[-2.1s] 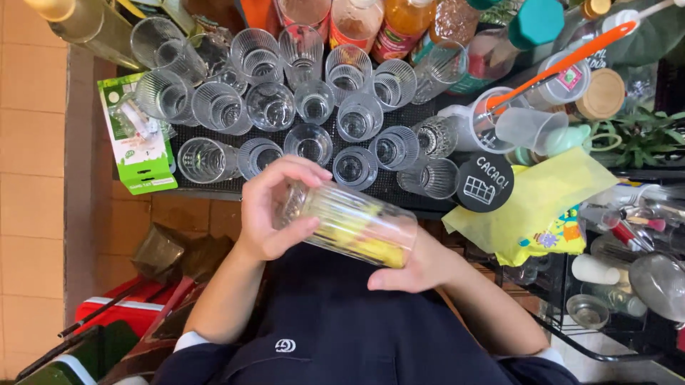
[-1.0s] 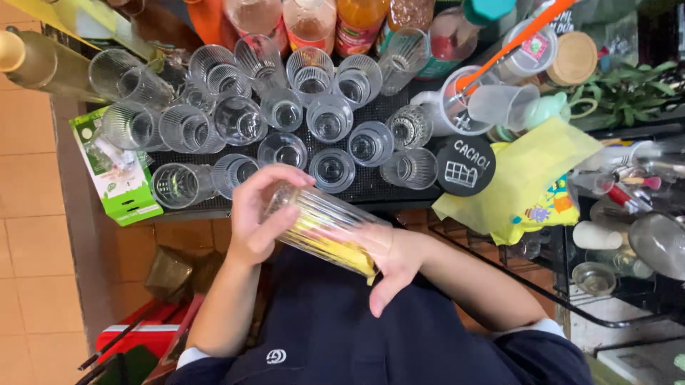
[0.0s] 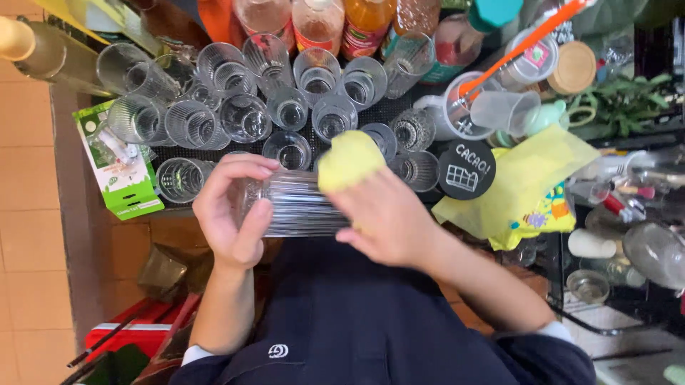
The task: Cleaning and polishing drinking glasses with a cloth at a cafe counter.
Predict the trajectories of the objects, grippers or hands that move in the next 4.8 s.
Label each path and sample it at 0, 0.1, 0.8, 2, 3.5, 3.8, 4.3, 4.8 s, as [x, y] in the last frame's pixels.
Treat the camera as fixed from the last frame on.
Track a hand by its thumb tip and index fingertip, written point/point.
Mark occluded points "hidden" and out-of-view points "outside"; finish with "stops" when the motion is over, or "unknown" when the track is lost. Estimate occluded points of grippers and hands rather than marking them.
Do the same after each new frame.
tall fluted clear glass: [294, 203] [282, 201] [252, 232] [299, 143] [87, 241] [58, 185] [128, 156] [139, 145]
yellow polishing cloth: [349, 163] [340, 180] [405, 229] [362, 180] [418, 226] [371, 201] [356, 215] [361, 213]
left hand: [276, 197]/[275, 177] [275, 197]/[274, 178] [228, 162]/[259, 158] [303, 215]/[318, 149] [141, 234]/[159, 218] [150, 178]/[60, 166] [190, 159]/[139, 147] [188, 149]/[148, 139]
right hand: [329, 240]/[320, 188] [320, 255]/[309, 217] [434, 251]/[457, 222] [327, 248]/[322, 208] [460, 185]/[424, 183] [383, 177]/[370, 160] [365, 198]/[349, 185] [369, 195]/[354, 184]

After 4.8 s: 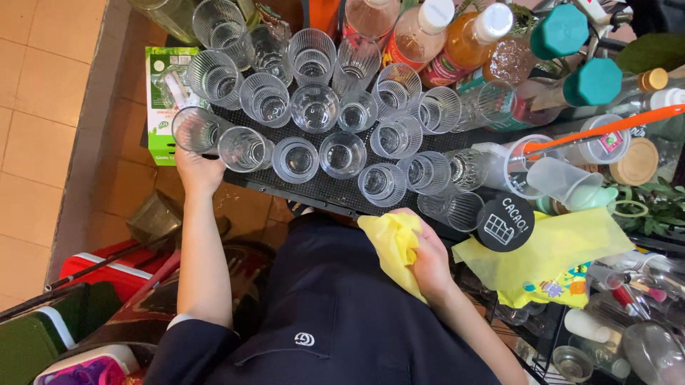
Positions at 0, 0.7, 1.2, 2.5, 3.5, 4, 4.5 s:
tall fluted clear glass: [203, 133] [229, 159] stops
yellow polishing cloth: [394, 246] [397, 244] [399, 241] [410, 230] [416, 238] [410, 264] [391, 264]
wide finely ribbed clear glass: [216, 79] [216, 79] [236, 93] [381, 221] [455, 262] [478, 293] [470, 279]
left hand: [238, 144]/[203, 126] [165, 93]/[185, 86] [220, 119]/[214, 110] [341, 237]/[339, 227] [409, 248]/[423, 218] [417, 292]/[412, 225] [390, 269]/[414, 227]
right hand: [406, 231]/[392, 216] [408, 231]/[396, 212] [413, 229]/[402, 208] [416, 200]/[409, 205] [425, 253]/[418, 252] [420, 292]/[418, 272] [413, 266]/[400, 252]

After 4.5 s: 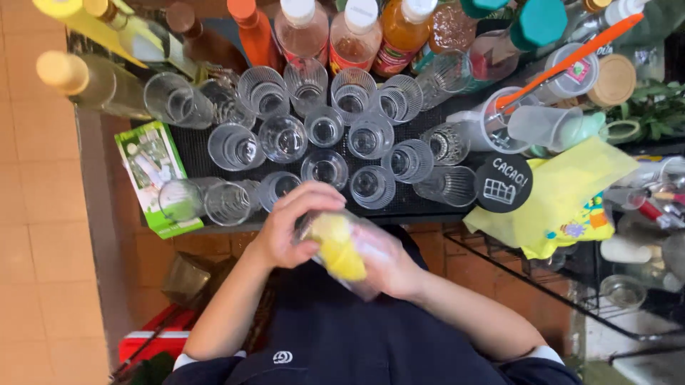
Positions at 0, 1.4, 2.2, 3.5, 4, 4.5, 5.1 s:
yellow polishing cloth: [337, 246] [348, 221] [355, 230] [361, 261] [374, 259] [392, 232] [410, 250]
wide finely ribbed clear glass: [348, 251] [366, 245] [376, 253] [347, 259] [372, 261] [363, 223] [388, 227]
left hand: [315, 256]/[342, 204] [341, 233]/[350, 202] [347, 248]/[368, 214] [316, 264]/[335, 200] [363, 274]/[362, 223] [351, 230]/[331, 176] [346, 195]/[371, 175]
right hand: [359, 241]/[344, 231] [349, 244]/[341, 233] [350, 257]/[342, 235] [377, 281]/[380, 283] [383, 262]/[367, 249] [389, 273]/[386, 234] [431, 318]/[405, 248]

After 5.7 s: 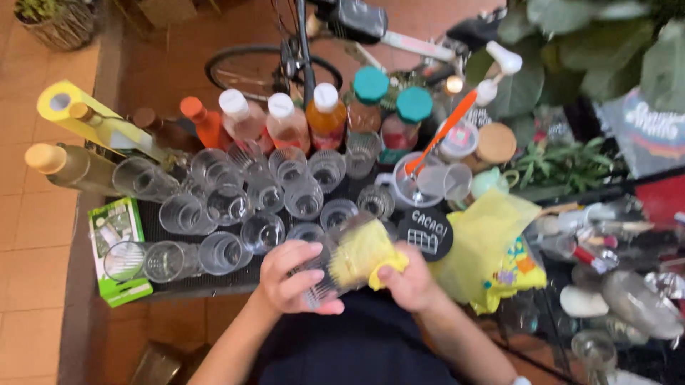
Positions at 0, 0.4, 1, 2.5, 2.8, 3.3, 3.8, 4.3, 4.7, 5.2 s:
yellow polishing cloth: [367, 255] [352, 270] [349, 259] [342, 262] [329, 264] [336, 278] [351, 248] [350, 251] [352, 232] [351, 208]
wide finely ribbed clear glass: [342, 260] [333, 268] [330, 253] [331, 261] [322, 252] [340, 269] [309, 255] [335, 268] [294, 236] [323, 269]
left hand: [343, 303]/[317, 269] [319, 316]/[308, 269] [319, 256]/[314, 220] [330, 300]/[313, 246] [291, 227]/[309, 212] [324, 272]/[325, 233] [331, 269]/[322, 231] [315, 303]/[293, 248] [315, 273]/[303, 231] [324, 320]/[329, 231]
right hand: [379, 271]/[379, 270] [364, 281]/[364, 300] [325, 305]/[340, 269] [361, 253]/[354, 260] [345, 298]/[351, 295] [349, 298]/[349, 279] [381, 275]/[363, 265] [338, 313]/[338, 264] [328, 300]/[325, 276] [368, 255]/[354, 247]

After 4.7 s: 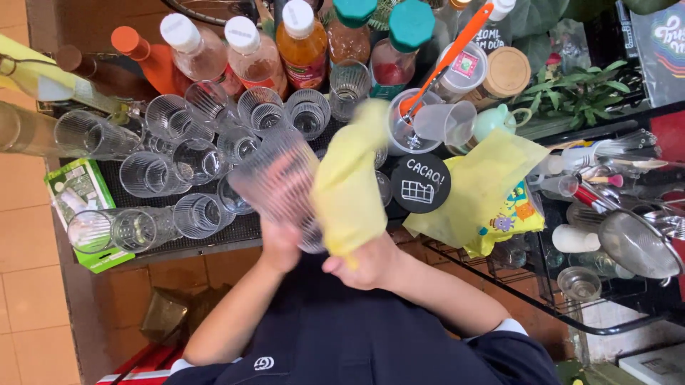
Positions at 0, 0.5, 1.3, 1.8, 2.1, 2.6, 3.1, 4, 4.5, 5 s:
yellow polishing cloth: [350, 184] [348, 157] [340, 246] [331, 232] [347, 234] [353, 240] [334, 212] [309, 182] [309, 214] [301, 215]
wide finely ribbed clear glass: [281, 190] [316, 230] [352, 243] [339, 233] [350, 242] [372, 244] [325, 198] [258, 177] [301, 211] [318, 239]
left hand: [307, 234]/[294, 182] [318, 289]/[323, 184] [333, 260]/[356, 219] [316, 248]/[322, 199] [320, 224]/[335, 199] [367, 265]/[362, 219] [282, 171]/[314, 145] [294, 200]/[273, 152] [257, 229]/[277, 151] [301, 268]/[287, 179]
right hand: [324, 261]/[320, 233] [368, 213]/[352, 203] [348, 245]/[338, 235] [346, 230]/[325, 217] [355, 246]/[341, 227] [349, 231]/[339, 211] [333, 233]/[315, 213] [320, 253]/[309, 202] [315, 231]/[312, 204] [300, 256]/[268, 234]

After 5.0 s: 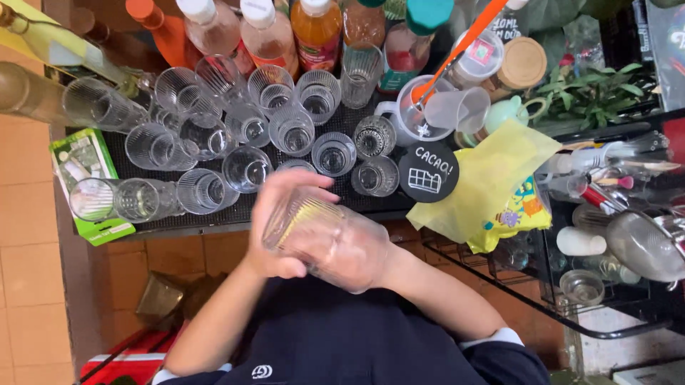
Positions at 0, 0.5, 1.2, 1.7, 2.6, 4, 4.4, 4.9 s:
yellow polishing cloth: [310, 214] [299, 245] [261, 221] [267, 185] [267, 194] [254, 197] stops
wide finely ribbed clear glass: [324, 240] [317, 234] [54, 144] [71, 114] [104, 121] [140, 133] [147, 137] [120, 130]
left hand: [304, 267]/[300, 174] [306, 253]/[313, 195] [123, 155]/[17, 116] [122, 135]/[33, 89] [144, 145]/[79, 95] [159, 156]/[114, 113] [165, 162]/[120, 121] [190, 141]/[182, 138]
right hand: [304, 256]/[275, 229] [298, 249]/[285, 238] [275, 205]/[256, 211] [288, 164]/[272, 168] [290, 166]/[271, 177] [273, 184]/[260, 186] [270, 186]/[258, 185] [280, 179]/[265, 187]

